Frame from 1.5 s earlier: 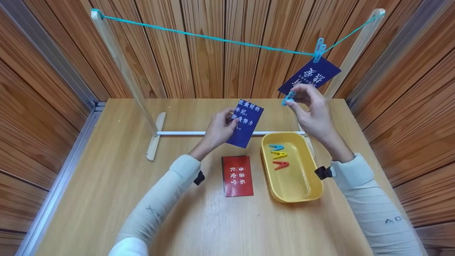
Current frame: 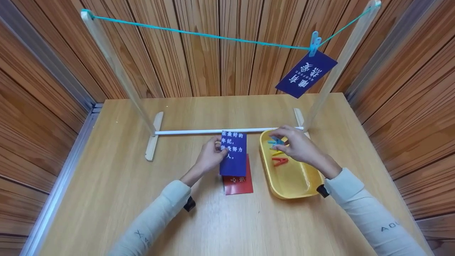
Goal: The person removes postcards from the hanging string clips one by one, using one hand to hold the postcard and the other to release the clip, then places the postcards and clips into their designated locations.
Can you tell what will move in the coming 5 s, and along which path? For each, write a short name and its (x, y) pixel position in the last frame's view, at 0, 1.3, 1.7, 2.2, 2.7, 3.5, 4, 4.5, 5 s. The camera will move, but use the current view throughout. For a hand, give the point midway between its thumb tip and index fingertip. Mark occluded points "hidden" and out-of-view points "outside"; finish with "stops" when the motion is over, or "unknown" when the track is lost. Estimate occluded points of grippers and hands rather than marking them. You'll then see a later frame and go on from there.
navy postcard with lines of small white text: (234, 154) (237, 172) stops
blue clothespin: (278, 142) (277, 167) (277, 167) (278, 169) (278, 169) (281, 169) stops
left hand: (230, 146) (230, 160) (229, 160) (228, 162) (228, 161) (226, 158) (232, 148) (237, 135) (244, 120)
right hand: (274, 143) (278, 170) (279, 171) (278, 172) (279, 171) (277, 167) (278, 158) (283, 141) (291, 124)

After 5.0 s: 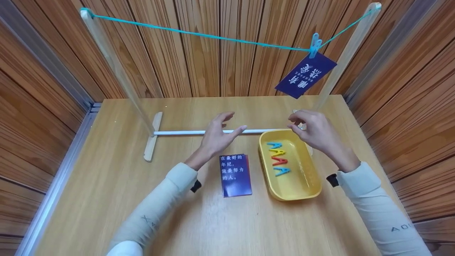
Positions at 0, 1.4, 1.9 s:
left hand: (244, 121) (273, 86) (280, 82)
right hand: (291, 126) (316, 78) (323, 54)

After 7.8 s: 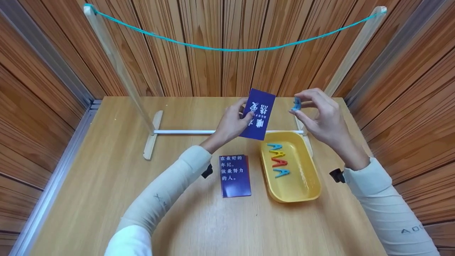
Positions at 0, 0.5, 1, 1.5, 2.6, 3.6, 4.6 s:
navy postcard with large white characters: (257, 114) (247, 134) (241, 146) (237, 156) (235, 175) stops
blue clothespin: (296, 105) (293, 123) (286, 136) (287, 149) (279, 178) (279, 183) (279, 183)
left hand: (258, 108) (247, 128) (240, 141) (235, 152) (228, 164) (227, 165) (223, 166)
right hand: (296, 106) (290, 123) (283, 141) (283, 155) (278, 183) (279, 187) (280, 186)

